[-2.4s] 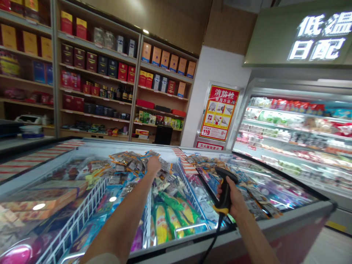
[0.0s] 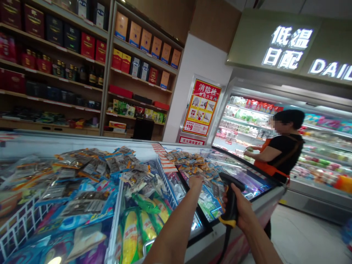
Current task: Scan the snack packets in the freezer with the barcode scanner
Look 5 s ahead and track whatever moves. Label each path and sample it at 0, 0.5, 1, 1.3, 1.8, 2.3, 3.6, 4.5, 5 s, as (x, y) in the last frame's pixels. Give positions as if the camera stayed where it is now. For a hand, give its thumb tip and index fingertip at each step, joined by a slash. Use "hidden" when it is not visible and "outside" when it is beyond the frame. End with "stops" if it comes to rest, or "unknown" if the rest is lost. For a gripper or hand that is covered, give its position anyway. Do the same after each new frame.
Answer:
black and yellow barcode scanner: (231, 199) (215, 191) (186, 192) (188, 190) (201, 192) (211, 194) (204, 192) (194, 200) (200, 197)
small silver and blue snack packet: hidden (183, 166) (165, 165) (162, 165) (149, 162) hidden hidden hidden hidden
orange-edged snack packet: hidden hidden hidden hidden hidden hidden (174, 159) (172, 175) hidden
left hand: (205, 177)/(203, 177) (181, 170)/(181, 169) (162, 169)/(161, 167) (159, 169)/(157, 167) (147, 164)/(145, 162) (155, 161)/(153, 155) (172, 158)/(174, 158) (170, 161)/(171, 161) unknown
right hand: (229, 184)/(227, 190) (213, 175)/(210, 181) (183, 173)/(181, 181) (185, 173)/(184, 180) (199, 176)/(197, 183) (209, 178)/(208, 184) (202, 176)/(200, 182) (189, 181)/(187, 188) (196, 180)/(194, 187)

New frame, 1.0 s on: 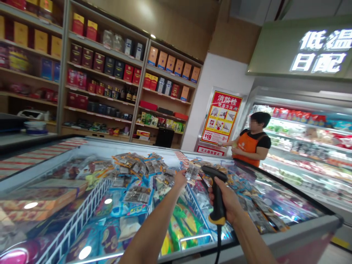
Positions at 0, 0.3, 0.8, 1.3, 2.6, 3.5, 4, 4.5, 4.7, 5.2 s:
black and yellow barcode scanner: (217, 195) (219, 194) (230, 199) (241, 203) (234, 199) (224, 205) (230, 203) (234, 203) (242, 205) (257, 213)
small silver and blue snack packet: (191, 172) (189, 171) (177, 167) hidden hidden hidden hidden hidden hidden hidden
orange-edged snack packet: hidden hidden hidden hidden (201, 166) (200, 181) hidden hidden hidden (173, 178)
left hand: (189, 175)/(187, 173) (186, 174)/(184, 173) (176, 169)/(174, 166) (183, 166)/(182, 161) (198, 165)/(199, 165) (196, 168)/(197, 168) unknown
right hand: (214, 178)/(212, 186) (215, 178)/(214, 185) (228, 183)/(226, 190) (238, 187)/(237, 193) (231, 183)/(229, 190) (219, 187)/(217, 193) (225, 187)/(223, 193) (230, 187)/(228, 193) (238, 189)/(236, 194) (252, 197)/(250, 202)

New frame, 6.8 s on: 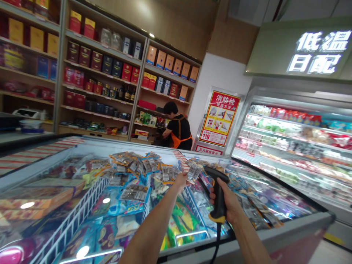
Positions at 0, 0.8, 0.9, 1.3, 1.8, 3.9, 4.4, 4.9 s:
black and yellow barcode scanner: (219, 194) (233, 201) (233, 201) (245, 204) (259, 213) (223, 206) (223, 204) (229, 206)
right hand: (216, 179)/(213, 184) (230, 188)/(228, 192) (230, 187)/(228, 192) (243, 190)/(241, 195) (257, 197)/(254, 203) (217, 187)/(215, 193) (219, 187)/(217, 193) (225, 188)/(223, 194)

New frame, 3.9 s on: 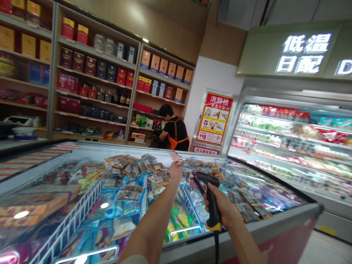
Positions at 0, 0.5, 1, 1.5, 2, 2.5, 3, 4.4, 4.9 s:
black and yellow barcode scanner: (212, 201) (213, 199) (219, 201) (215, 196) (216, 194) (225, 197) (242, 202) (240, 203) (218, 197)
small clear snack packet: hidden hidden (196, 188) (190, 166) (188, 166) (166, 164) hidden hidden hidden
orange-edged snack packet: hidden hidden hidden hidden hidden hidden hidden (202, 174) (192, 172)
right hand: (207, 184)/(205, 190) (209, 183)/(207, 189) (214, 185)/(213, 190) (212, 180)/(209, 186) (212, 180)/(209, 184) (220, 183)/(219, 187) (239, 188)/(237, 193) (237, 188)/(233, 192) (214, 181)/(212, 188)

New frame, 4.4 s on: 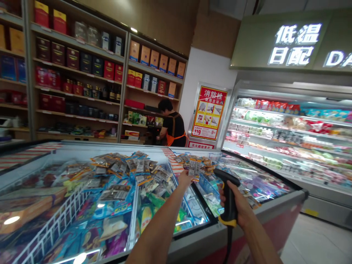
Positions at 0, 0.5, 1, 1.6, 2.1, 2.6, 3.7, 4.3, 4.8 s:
black and yellow barcode scanner: (229, 197) (206, 191) (205, 191) (211, 191) (224, 194) (242, 201) (214, 195) (201, 192) (204, 192)
orange-edged snack packet: (194, 169) (183, 167) (174, 164) (156, 161) hidden hidden hidden hidden hidden
blue-edged snack packet: hidden hidden hidden hidden hidden hidden (184, 164) (174, 161) (160, 162)
left hand: (194, 173)/(193, 173) (182, 170)/(181, 170) (171, 169)/(169, 168) (156, 165)/(153, 164) (165, 166)/(164, 159) (215, 187)/(211, 179) (183, 165)/(181, 162) (172, 162)/(171, 158) (163, 164)/(162, 161)
right hand: (226, 182)/(222, 185) (202, 176)/(201, 183) (201, 176)/(200, 183) (207, 177)/(206, 183) (222, 180)/(221, 185) (238, 187)/(238, 192) (210, 180)/(208, 185) (197, 178)/(196, 183) (200, 177)/(199, 183)

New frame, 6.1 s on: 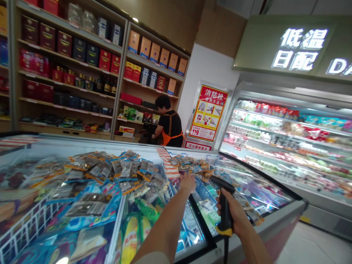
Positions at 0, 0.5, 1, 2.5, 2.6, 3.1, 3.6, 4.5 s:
black and yellow barcode scanner: (224, 205) (220, 203) (205, 198) (205, 199) (204, 198) (209, 201) stops
blue-edged snack packet: hidden (190, 170) (176, 167) (175, 171) (174, 171) (170, 167) (149, 164) hidden
left hand: (196, 183)/(194, 177) (188, 175)/(187, 172) (173, 169)/(173, 168) (168, 171)/(167, 170) (168, 172)/(167, 170) (165, 165)/(164, 164) (150, 163)/(147, 160) (160, 182)/(154, 175)
right hand: (220, 189)/(219, 194) (216, 186)/(214, 191) (203, 181)/(201, 189) (202, 180)/(199, 186) (201, 181)/(199, 186) (206, 184)/(203, 189) stops

